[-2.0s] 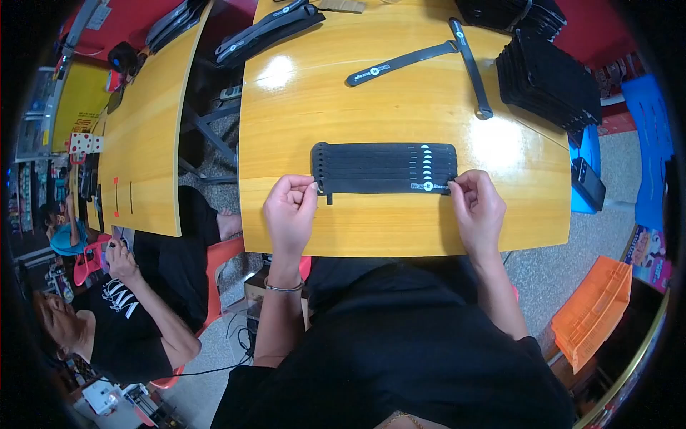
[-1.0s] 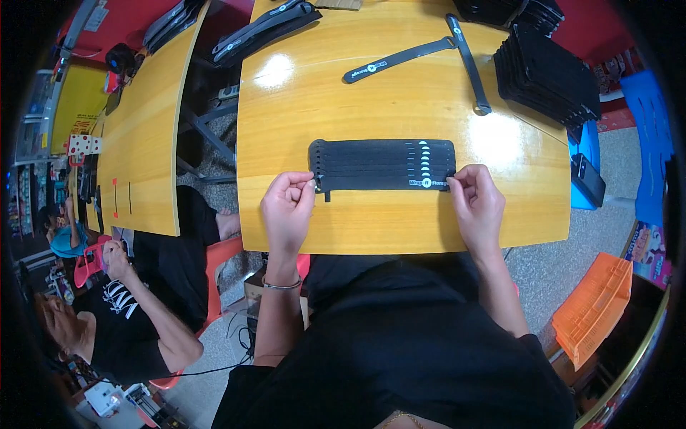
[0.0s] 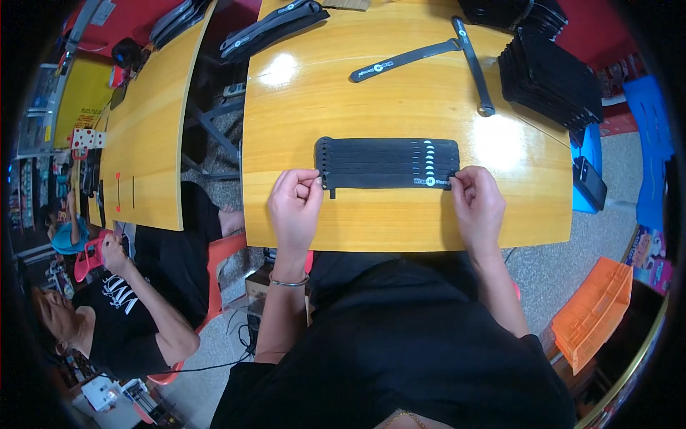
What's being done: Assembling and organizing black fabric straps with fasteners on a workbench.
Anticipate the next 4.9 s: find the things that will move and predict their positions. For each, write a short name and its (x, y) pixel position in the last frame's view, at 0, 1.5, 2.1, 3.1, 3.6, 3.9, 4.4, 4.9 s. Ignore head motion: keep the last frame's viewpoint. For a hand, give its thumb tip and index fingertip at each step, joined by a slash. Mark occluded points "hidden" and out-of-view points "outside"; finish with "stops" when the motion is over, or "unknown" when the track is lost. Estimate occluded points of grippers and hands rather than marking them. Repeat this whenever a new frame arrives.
black strap with white logo: (406, 58) (406, 58) (392, 64) (370, 95) (348, 223) (355, 127) (378, 237) (391, 217)
black strap with white logo: (474, 65) (474, 65) (463, 60) (419, 73) (473, 62) (466, 75) stops
left hand: (320, 180)/(319, 175) (397, 212)/(389, 166) (352, 81)/(347, 74) (311, 99)/(312, 89) (236, 207)/(236, 195) (295, 206)/(297, 198) (357, 217)/(355, 172) (334, 213)/(342, 202)
right hand: (458, 177)/(465, 174) (442, 191)/(438, 177) (456, 100)/(474, 74) (404, 60)/(403, 53) (460, 1)/outside (375, 245)/(349, 97) (375, 241)/(365, 250) (453, 216)/(452, 210)

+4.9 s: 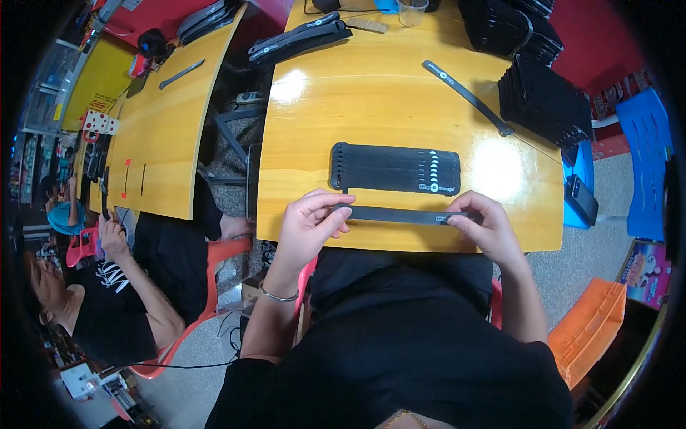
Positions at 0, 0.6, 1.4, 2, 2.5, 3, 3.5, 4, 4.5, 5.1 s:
black strap with white logo: (399, 216) (399, 196) (396, 191) stops
left hand: (347, 209)/(355, 199) (340, 191)/(339, 183) (335, 181)/(333, 177) stops
right hand: (454, 217)/(453, 212) (466, 199)/(467, 188) (461, 193)/(469, 191) (461, 192)/(472, 193) (458, 191)/(471, 192) (457, 190)/(470, 192) (458, 190)/(470, 191) (457, 190)/(470, 192) (458, 189)/(471, 189) (473, 96)/(480, 84)

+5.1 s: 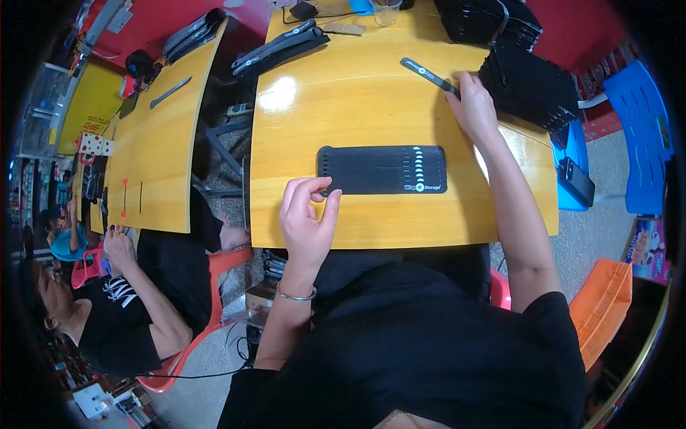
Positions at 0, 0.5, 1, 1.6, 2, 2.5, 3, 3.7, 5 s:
black strap with white logo: (450, 89) (432, 120) (392, 196) (385, 196) stops
left hand: (340, 190)/(330, 181) (402, 192)/(381, 152) (340, 203)/(341, 194) (325, 196)/(324, 187) stops
right hand: (455, 88)/(460, 75) (425, 122)/(426, 118) (467, 182)/(463, 176) (455, 194)/(455, 189) (451, 193)/(455, 187) (448, 189)/(458, 189) (449, 188)/(460, 188) (447, 189)/(460, 189) (447, 188)/(464, 181)

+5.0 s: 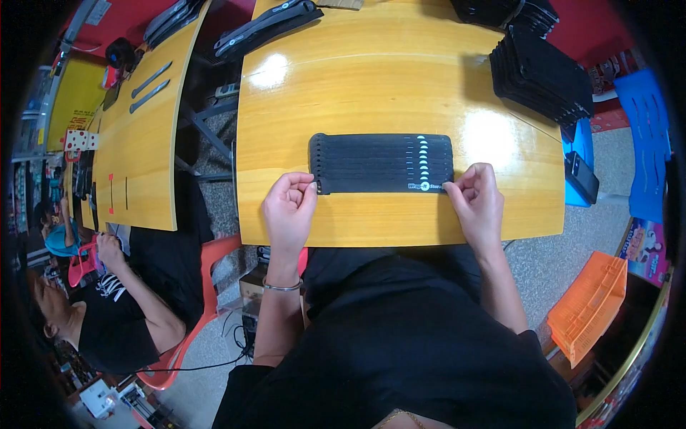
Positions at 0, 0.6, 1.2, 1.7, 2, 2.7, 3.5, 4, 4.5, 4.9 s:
left hand: (316, 183)/(313, 176) (315, 183)/(315, 174) (316, 183)/(316, 173) (315, 185)/(318, 180) (320, 186)/(321, 179) (386, 229)/(377, 175) (411, 231)/(406, 175) (387, 165)/(372, 119) (368, 163)/(352, 118) (371, 161)/(355, 116)
right hand: (451, 181)/(470, 175) (451, 180)/(470, 174) (451, 181)/(469, 174) (449, 181)/(467, 174) (449, 181)/(466, 173) (422, 203)/(423, 179) (430, 226)/(437, 182) (380, 174)/(389, 120) (406, 175)/(412, 118) (405, 172)/(409, 118)

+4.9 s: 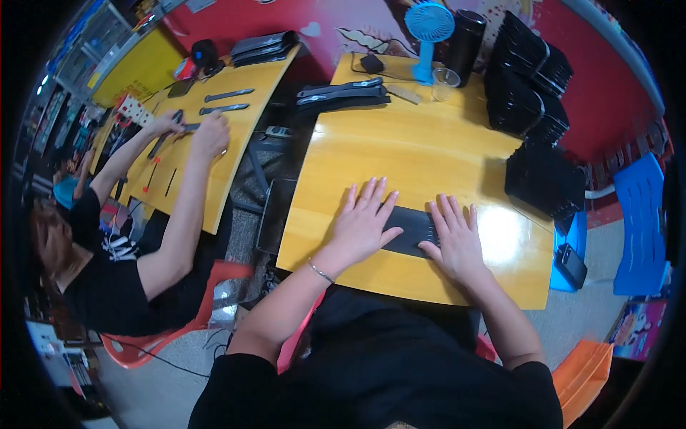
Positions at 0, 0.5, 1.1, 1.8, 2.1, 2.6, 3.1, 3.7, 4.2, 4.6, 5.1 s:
sheet of overlapping black straps: (407, 230) (407, 230) (407, 230) (407, 230) (416, 231) (412, 237) (387, 260) (428, 190) (425, 149) (423, 154) (417, 154)
left hand: (401, 227)/(397, 190) (425, 236)/(426, 202) unknown
right hand: (424, 241)/(437, 200) (440, 232)/(452, 199) (460, 204)/(471, 209) (460, 210)/(468, 217) (448, 222)/(461, 224) (444, 241)/(451, 240) (421, 290)/(422, 276) (476, 194)/(476, 191) (476, 146)/(469, 147) (473, 148)/(468, 150) (465, 148)/(460, 151)

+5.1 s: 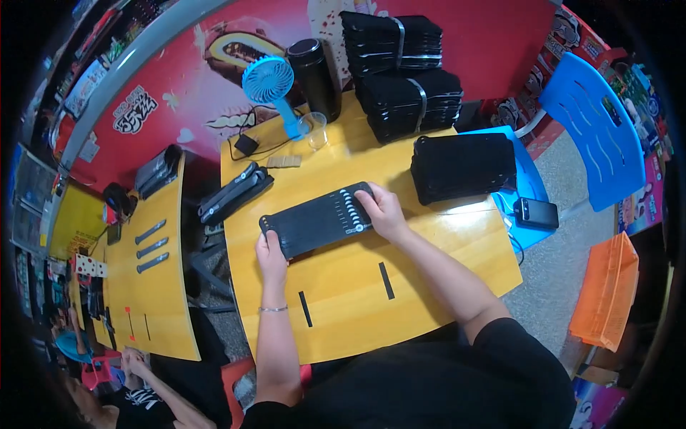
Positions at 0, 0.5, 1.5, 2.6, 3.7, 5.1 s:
sheet of overlapping black straps: (319, 221) (334, 191) (467, 149) (466, 153) stops
left hand: (271, 225)/(285, 230) (253, 197)/(265, 188) (426, 145)/(420, 135) (425, 150)/(413, 136) (330, 209)/(322, 202) unknown
right hand: (361, 190)/(360, 192) (400, 162)/(402, 156) (513, 132)/(514, 131) (511, 135)/(512, 136) (528, 174)/(528, 169) (406, 232)/(406, 231)

